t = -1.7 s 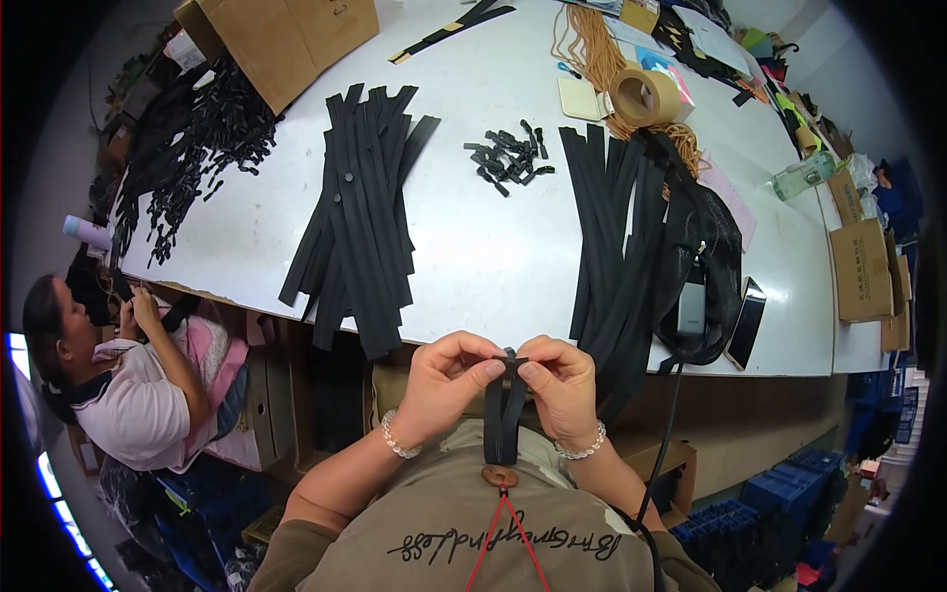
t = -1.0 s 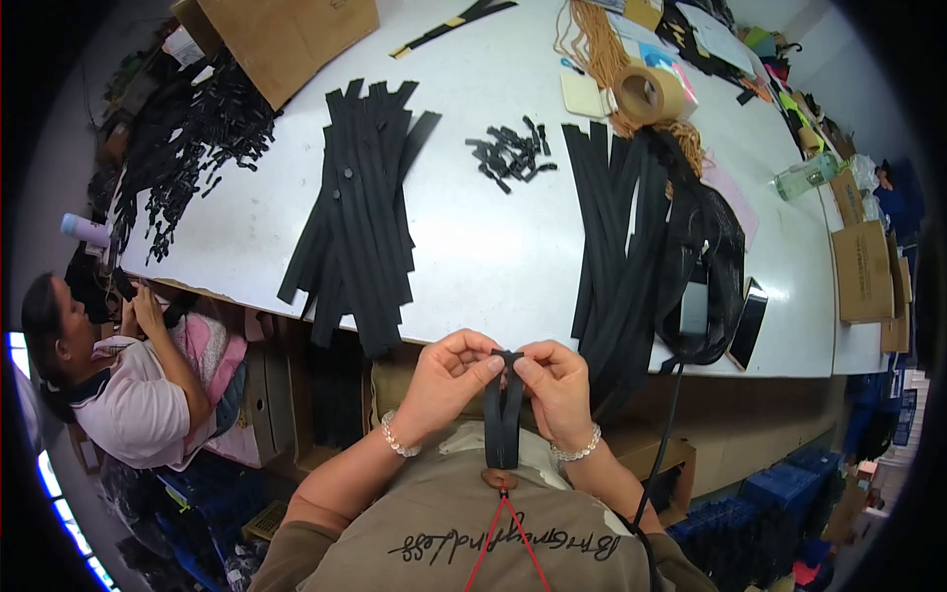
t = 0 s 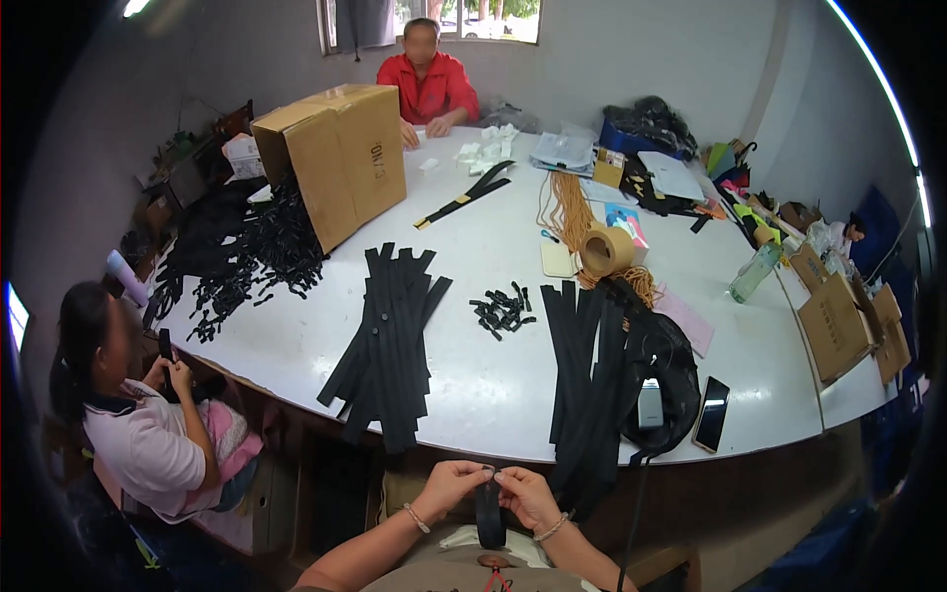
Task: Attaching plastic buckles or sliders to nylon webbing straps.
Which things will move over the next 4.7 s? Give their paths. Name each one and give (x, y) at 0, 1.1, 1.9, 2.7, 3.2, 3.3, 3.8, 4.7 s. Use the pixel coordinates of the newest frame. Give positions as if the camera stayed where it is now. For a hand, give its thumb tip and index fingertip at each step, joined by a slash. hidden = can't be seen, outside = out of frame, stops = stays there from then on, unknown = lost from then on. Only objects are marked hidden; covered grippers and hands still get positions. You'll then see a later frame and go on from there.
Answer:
black zipper strap: (490, 512) (494, 485) (495, 499) (495, 495) (485, 487) (488, 492) (487, 495) (488, 500)
small black slider: (490, 471) (497, 451) hidden hidden (488, 503) (493, 513) stops
left hand: (490, 474)/(491, 473) (499, 466)/(499, 449) (500, 451)/(496, 458) (493, 444)/(491, 458) (461, 426)/(483, 444) (482, 460)/(490, 458) (485, 464)/(494, 454) (494, 460)/(499, 447)
right hand: (499, 476)/(496, 479) (502, 471)/(495, 436) (494, 467)/(486, 469) (498, 471)/(490, 468) (499, 510)/(490, 511) (499, 509)/(489, 512) (496, 517)/(489, 521) (491, 524)/(484, 525)

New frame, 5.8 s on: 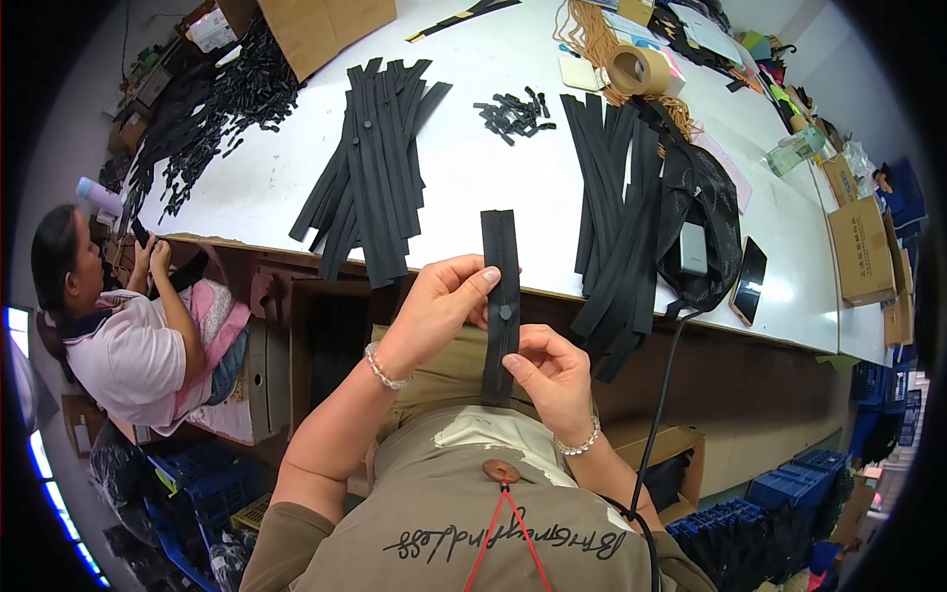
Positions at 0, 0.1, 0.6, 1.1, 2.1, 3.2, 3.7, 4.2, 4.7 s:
black zipper strap: (503, 308) (505, 313) (516, 319) (532, 347) (526, 392) (522, 407) (514, 408) (513, 416) (508, 417)
small black slider: (505, 312) (506, 319) (515, 334) (547, 296) hidden hidden hidden (531, 344) (531, 340)
left hand: (495, 274)/(512, 282) (496, 278)/(513, 286) (523, 357)/(525, 321) (535, 389)/(538, 312) (540, 346)/(548, 308) (532, 362)/(540, 336) (520, 358)/(520, 331) (519, 358)/(518, 337) (517, 358)/(518, 347)
right hand: (512, 360)/(513, 342) (517, 354)/(518, 330) (526, 338)/(528, 329) (558, 300)/(554, 291) (546, 321)/(544, 311) (542, 340)/(547, 332) (535, 355)/(539, 339) (536, 360)/(543, 350) (532, 359)/(540, 343)

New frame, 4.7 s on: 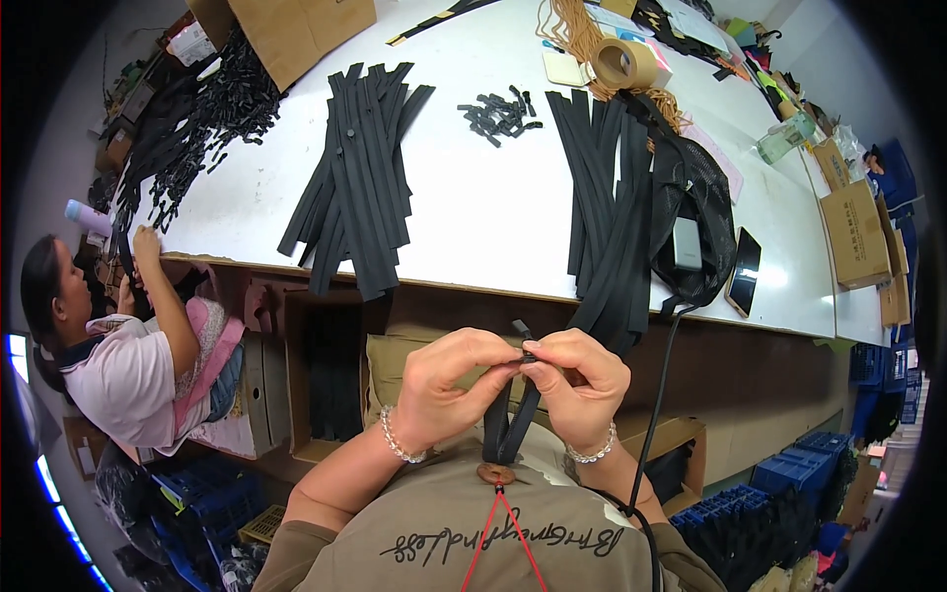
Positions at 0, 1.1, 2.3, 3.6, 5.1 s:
black zipper strap: (506, 426) (506, 426) (506, 425) (497, 411) (500, 369)
small black slider: (525, 348) (526, 352) (520, 350) (514, 361) (505, 302)
left hand: (512, 366)/(513, 356) (510, 373)/(514, 368) (505, 367)/(503, 361) (501, 365)/(506, 340) (498, 311)/(497, 305)
right hand: (527, 367)/(534, 351) (534, 363)/(537, 347) (533, 356)/(532, 340) (524, 371)/(533, 361) (514, 308)/(510, 307)

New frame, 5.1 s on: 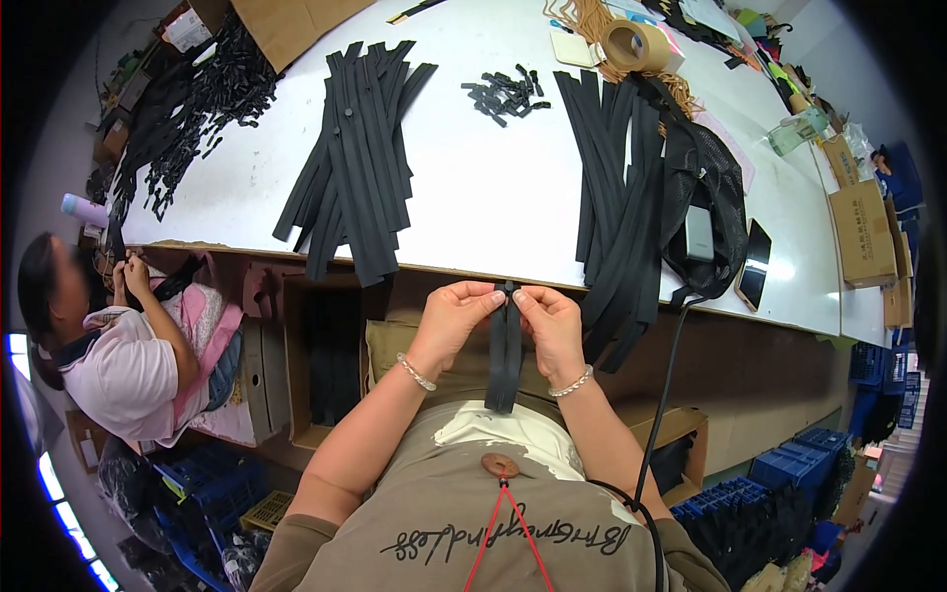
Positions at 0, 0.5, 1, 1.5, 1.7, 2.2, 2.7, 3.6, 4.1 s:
black zipper strap: (503, 358) (500, 357) (500, 358) (498, 356) (492, 377) (494, 389) (488, 397) (494, 412) (494, 421)
small black slider: (509, 289) (506, 289) (508, 291) (511, 291) (511, 314) (515, 328) (512, 330) (504, 334) hidden
left hand: (501, 297)/(501, 292) (496, 294)/(501, 295) (497, 293)/(502, 296) (504, 295)/(506, 296) (498, 318)/(498, 311) (503, 337)/(502, 330) (507, 350)/(513, 332) (510, 367)/(513, 341) (514, 380)/(517, 364)
right hand: (519, 295)/(515, 293) (519, 297)/(515, 296) (517, 296)/(515, 299) (524, 296)/(520, 297) (522, 320)/(523, 314) (527, 337)/(533, 332) (508, 364)/(517, 366) (513, 369)/(520, 358) (510, 382)/(516, 383)

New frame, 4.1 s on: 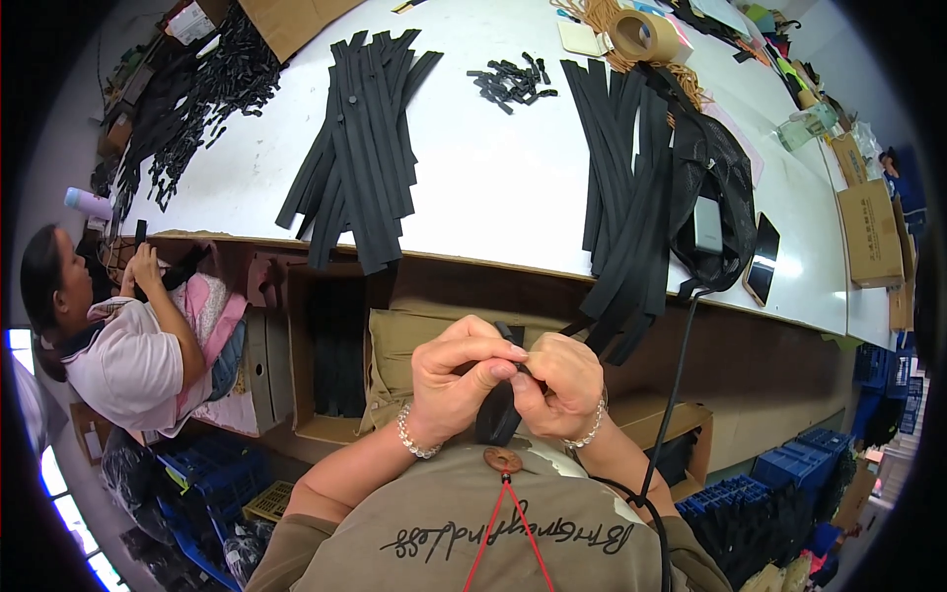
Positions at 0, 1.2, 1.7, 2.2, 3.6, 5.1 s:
black zipper strap: (497, 411) (494, 403) (505, 399) (503, 395) (497, 435) (488, 389)
small black slider: hidden (515, 343) hidden hidden (515, 389) (502, 337)
left hand: (519, 369)/(522, 354) (506, 370)/(506, 347) (507, 359)/(521, 336) (504, 353)/(515, 331) (509, 400)/(512, 387) (493, 348)/(492, 335)
right hand: (515, 372)/(520, 373) (518, 363)/(521, 356) (517, 348)/(511, 365) (515, 346)/(510, 371) (521, 406)/(525, 405) (528, 366)/(520, 350)

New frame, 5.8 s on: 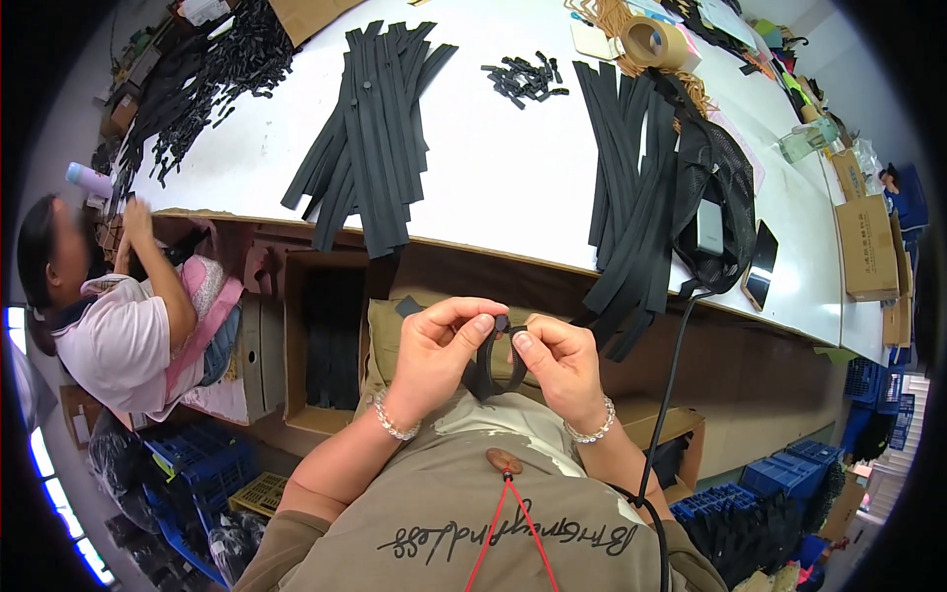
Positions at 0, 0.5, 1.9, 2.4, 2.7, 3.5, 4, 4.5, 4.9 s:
black zipper strap: (482, 373) (485, 372) (493, 345) (496, 330) (498, 330) (500, 319) (527, 302) (531, 299) (524, 312)
small black slider: (502, 321) (504, 325) (509, 287) (516, 269) (516, 270) (521, 282) (532, 298) (532, 302) (527, 305)
left hand: (490, 321)/(501, 311) (492, 326)/(501, 317) (498, 292)/(501, 288) (505, 272)/(511, 278) (506, 275)/(510, 276) (506, 285)/(508, 285) (514, 316)/(514, 313) (517, 314)/(515, 308) (518, 310)/(515, 303)
right hand: (519, 340)/(523, 361) (513, 346)/(523, 365) (519, 297)/(515, 304) (529, 279)/(524, 281) (530, 279)/(526, 283) (533, 289)/(531, 287) (540, 316)/(545, 310) stops

